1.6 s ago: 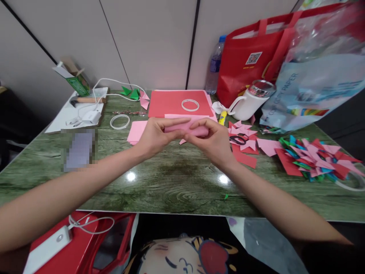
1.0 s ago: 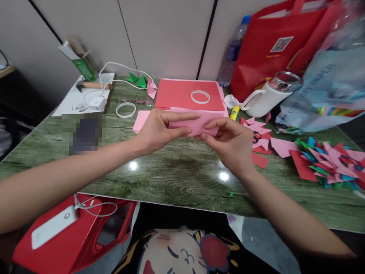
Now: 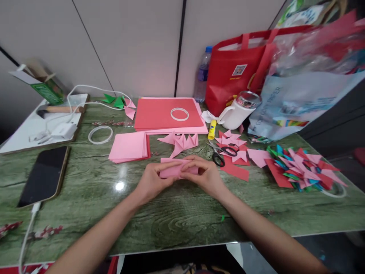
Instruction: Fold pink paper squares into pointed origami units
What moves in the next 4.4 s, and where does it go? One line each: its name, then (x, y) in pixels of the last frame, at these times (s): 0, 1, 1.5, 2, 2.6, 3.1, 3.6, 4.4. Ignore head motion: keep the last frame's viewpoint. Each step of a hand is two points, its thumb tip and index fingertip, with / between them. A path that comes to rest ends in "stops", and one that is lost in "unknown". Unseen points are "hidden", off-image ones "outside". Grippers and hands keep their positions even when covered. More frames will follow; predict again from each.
pink paper square: (179, 169) (183, 164) (177, 161) (174, 162) (175, 176) (172, 174) (173, 164) (174, 164)
left hand: (180, 177)/(184, 163) (174, 165)/(174, 159) (171, 162)/(168, 165) (168, 160)/(165, 150) (167, 163)/(163, 151) (169, 164)/(162, 148) (174, 170)/(162, 145) (167, 164)/(168, 154)
right hand: (180, 175)/(182, 173) (186, 169)/(190, 153) (189, 160)/(187, 160) (184, 171)/(181, 159) (174, 189)/(173, 160) (172, 189)/(171, 163) (179, 172)/(177, 157) (190, 161)/(184, 160)

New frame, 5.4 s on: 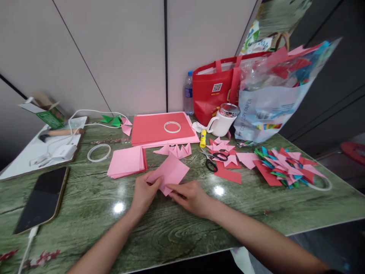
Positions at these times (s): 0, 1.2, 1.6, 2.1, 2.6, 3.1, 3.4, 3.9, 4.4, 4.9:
pink paper square: (169, 173) (175, 170) (176, 167) (176, 171) stops
left hand: (165, 178)/(166, 177) (163, 177)/(167, 172) (169, 179)/(167, 165) (168, 179)/(167, 167) (169, 179)/(168, 168) (168, 178)/(165, 165) (168, 177)/(158, 159) (171, 179)/(168, 174) stops
right hand: (171, 195)/(164, 190) (175, 181)/(177, 183) (174, 182)/(178, 179) (175, 183)/(182, 174) (174, 182)/(179, 179) (174, 183)/(178, 181) (174, 182)/(177, 181) (174, 181)/(177, 180) (175, 179)/(180, 179) (176, 179)/(181, 178)

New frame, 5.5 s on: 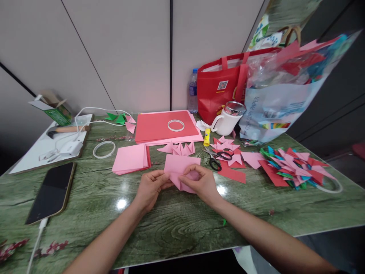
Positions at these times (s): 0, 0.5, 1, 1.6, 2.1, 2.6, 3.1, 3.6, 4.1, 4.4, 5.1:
pink paper square: (181, 170) (181, 171) (181, 170) (191, 213) (188, 196) (185, 200) (177, 176) (177, 187) (177, 190) (177, 193) (176, 193)
left hand: (173, 176)/(174, 176) (176, 179)/(174, 184) (179, 180)/(178, 192) (186, 205)/(170, 213) (179, 183)/(165, 194) (176, 185)/(163, 194) (166, 172)/(169, 171) (170, 177)/(173, 168) (172, 177)/(173, 169) (174, 178)/(176, 173) (175, 178)/(175, 176)
right hand: (179, 177)/(184, 176) (178, 178)/(184, 177) (179, 177)/(184, 176) (179, 192)/(176, 189) (185, 172)/(186, 176) (188, 178)/(186, 182) (189, 163)/(186, 162) (182, 177)/(174, 166) (181, 175)/(176, 171) (179, 179)/(178, 174) (178, 177)/(179, 177)

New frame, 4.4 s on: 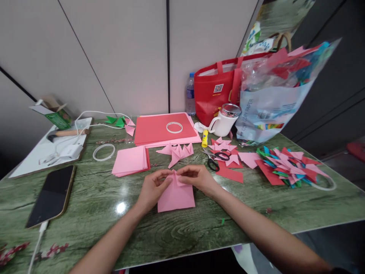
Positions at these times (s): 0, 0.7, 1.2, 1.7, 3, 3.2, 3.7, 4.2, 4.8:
pink paper square: (176, 193) (175, 193) (175, 194) (176, 195) (179, 199) stops
left hand: (173, 179)/(175, 174) (174, 178)/(174, 177) (175, 179)/(173, 172) (178, 182)/(174, 173) (179, 190)/(176, 173) (179, 190)/(176, 173) (179, 191)/(176, 173) (180, 193)/(179, 179) (179, 189)/(176, 188)
right hand: (178, 179)/(176, 175) (177, 178)/(177, 178) (177, 183)/(180, 177) (177, 184)/(177, 173) (177, 178)/(177, 179) (177, 179)/(177, 179) (177, 178)/(176, 180) (177, 178)/(177, 180) (176, 179)/(177, 184)

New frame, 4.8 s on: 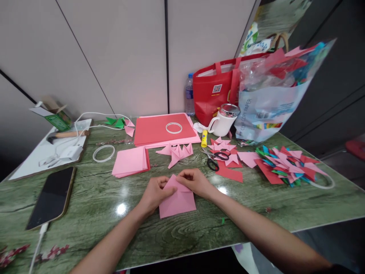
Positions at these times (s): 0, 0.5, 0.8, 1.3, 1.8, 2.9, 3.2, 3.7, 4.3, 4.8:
pink paper square: (177, 198) (178, 198) (174, 193) (175, 193) (174, 190) (177, 162) stops
left hand: (179, 188)/(176, 187) (180, 188)/(176, 187) (176, 182)/(173, 181) (176, 183)/(173, 181) (174, 179)/(170, 177) (170, 179)/(168, 165) (170, 177)/(171, 171) (169, 175)/(170, 174) stops
right hand: (176, 179)/(177, 184) (176, 178)/(178, 183) (177, 177)/(178, 183) (178, 177)/(179, 181) (179, 174)/(183, 180) (187, 175)/(182, 177) (183, 177)/(180, 178) (179, 176)/(182, 176) stops

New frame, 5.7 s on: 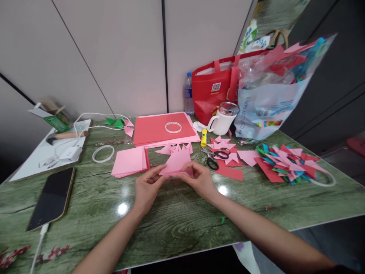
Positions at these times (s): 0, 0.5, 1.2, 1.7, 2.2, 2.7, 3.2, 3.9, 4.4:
left hand: (170, 176)/(166, 166) (170, 176)/(166, 165) (170, 175)/(162, 159) (170, 174)/(166, 161) (170, 174)/(166, 162) (170, 175)/(168, 165) (172, 176)/(171, 170) (173, 177)/(172, 171) (164, 169)/(164, 166)

